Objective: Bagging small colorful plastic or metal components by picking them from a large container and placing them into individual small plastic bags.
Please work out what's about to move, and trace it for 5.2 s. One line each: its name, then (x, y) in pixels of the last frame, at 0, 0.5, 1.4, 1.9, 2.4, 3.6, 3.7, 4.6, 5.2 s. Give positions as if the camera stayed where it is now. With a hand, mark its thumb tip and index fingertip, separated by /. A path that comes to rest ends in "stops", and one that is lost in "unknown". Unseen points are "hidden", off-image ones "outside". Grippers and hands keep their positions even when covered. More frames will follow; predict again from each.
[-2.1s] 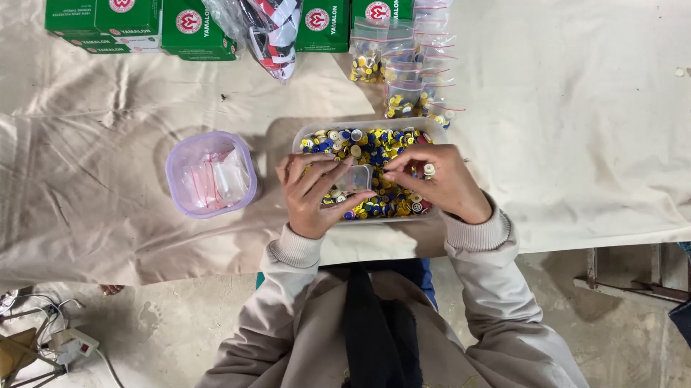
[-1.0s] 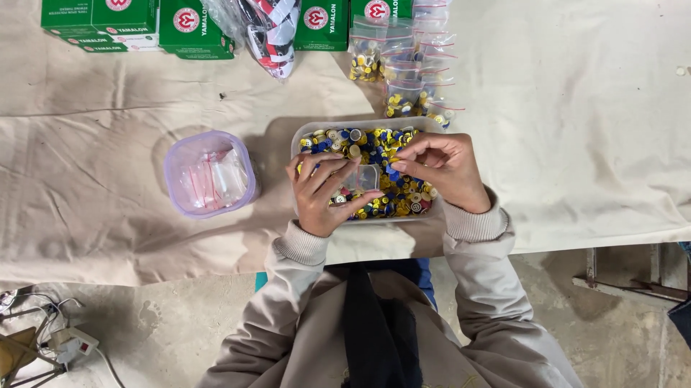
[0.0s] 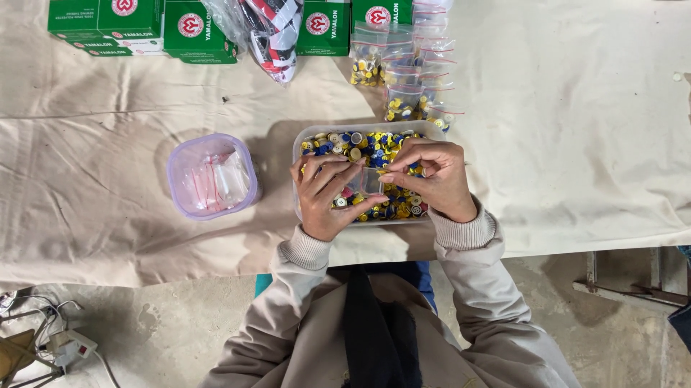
small clear zip bag: (368, 182) (363, 181) (358, 180) (354, 179) (356, 179) (367, 183) stops
left hand: (385, 192)/(364, 163) (378, 191)/(357, 162) (373, 190)/(351, 161) (367, 188)/(347, 162) (369, 187)/(349, 161) (384, 193)/(366, 162) stops
right hand: (381, 175)/(388, 170) (387, 162)/(385, 153) (385, 176)/(384, 171) (377, 163)/(375, 159) (377, 186)/(377, 184) (384, 180)/(383, 167) stops

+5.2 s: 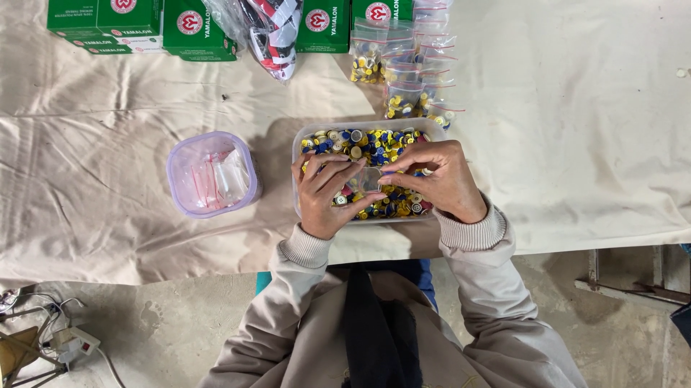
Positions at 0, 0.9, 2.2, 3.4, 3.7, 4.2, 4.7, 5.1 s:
right hand: (379, 179)/(380, 168) (372, 172)/(371, 148) (380, 190)/(380, 184) (391, 178)/(384, 172) (381, 191)/(384, 189) (388, 171)/(387, 167) (384, 188)/(381, 170) (384, 187)/(379, 168)

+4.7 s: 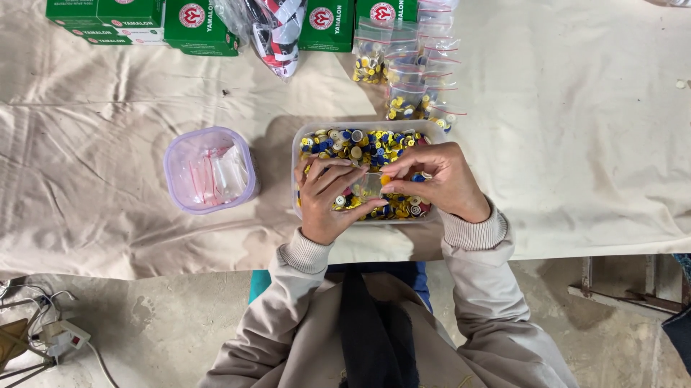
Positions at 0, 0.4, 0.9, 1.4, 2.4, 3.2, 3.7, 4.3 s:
right hand: (385, 189)/(382, 171) (384, 188)/(380, 169) (372, 178)/(372, 165) (392, 197)/(384, 194) (389, 176)/(387, 166) (382, 181)/(380, 174) (378, 185)/(372, 162) (384, 207)/(384, 198)

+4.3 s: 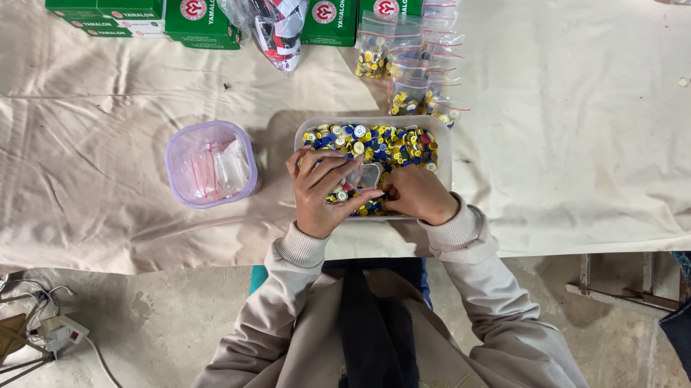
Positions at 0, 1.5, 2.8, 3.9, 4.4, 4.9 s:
right hand: (385, 203)/(385, 194) (392, 184)/(393, 176) (390, 183)/(391, 164) (378, 185)/(376, 179) (390, 168)/(393, 153) (384, 169)/(386, 157)

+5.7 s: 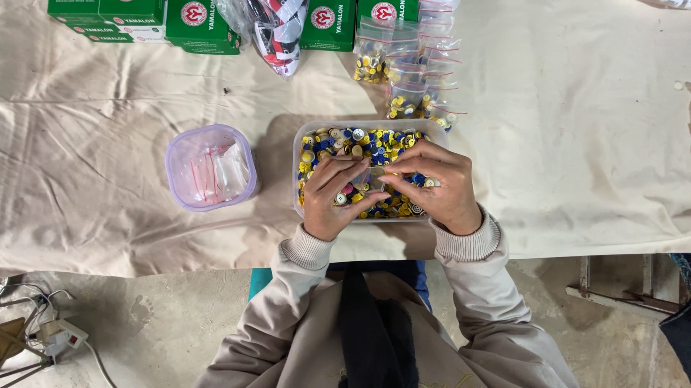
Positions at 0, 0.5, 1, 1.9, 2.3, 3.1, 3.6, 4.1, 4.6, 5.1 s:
small clear zip bag: (370, 180) (368, 180) (369, 181) (361, 176) (361, 178) (369, 170) (369, 170) (369, 170) (367, 170) (362, 164)
pinch of yellow buttons: hidden hidden hidden hidden hidden (405, 170) (389, 162) (382, 157) hidden hidden
left hand: (385, 190)/(368, 162) (386, 191)/(369, 165) (385, 189)/(370, 163) (372, 186)/(353, 158) (372, 188)/(354, 158) (382, 178)/(365, 149) (383, 179)/(366, 153) (383, 179)/(367, 157) (384, 179)/(368, 154) (376, 174)/(355, 145)
right hand: (386, 169)/(385, 166) (373, 178)/(378, 168) (373, 181)/(380, 170) (388, 159)/(381, 156) (381, 179)/(375, 162) (403, 171)/(399, 162) (386, 159)/(384, 148) (378, 159)/(380, 150) (375, 166)/(383, 154) (385, 180)/(382, 170)

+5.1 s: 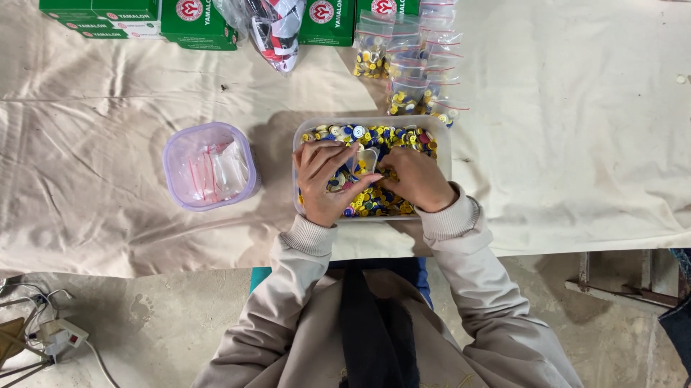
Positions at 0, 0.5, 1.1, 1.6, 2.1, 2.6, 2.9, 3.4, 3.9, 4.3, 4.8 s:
pinch of yellow and blue buttons: hidden hidden (404, 147) (387, 152) (385, 156) (384, 155) (385, 155) hidden hidden hidden hidden
left hand: (378, 171)/(357, 142) (379, 170)/(361, 143) (381, 175)/(365, 148) (383, 175)/(366, 153) (383, 176)/(367, 154) (383, 175)/(366, 153) (384, 176)/(367, 152) (382, 175)/(365, 153) (378, 173)/(361, 148) stops
right hand: (386, 177)/(383, 167) (378, 181)/(380, 178) (399, 155)/(400, 140) (383, 157)/(386, 142) (381, 161)/(383, 148) (382, 158)/(385, 150) (384, 158)/(384, 152) (380, 158)/(379, 154) (393, 140)/(390, 136) (385, 165)/(388, 149) (381, 169)/(384, 169)

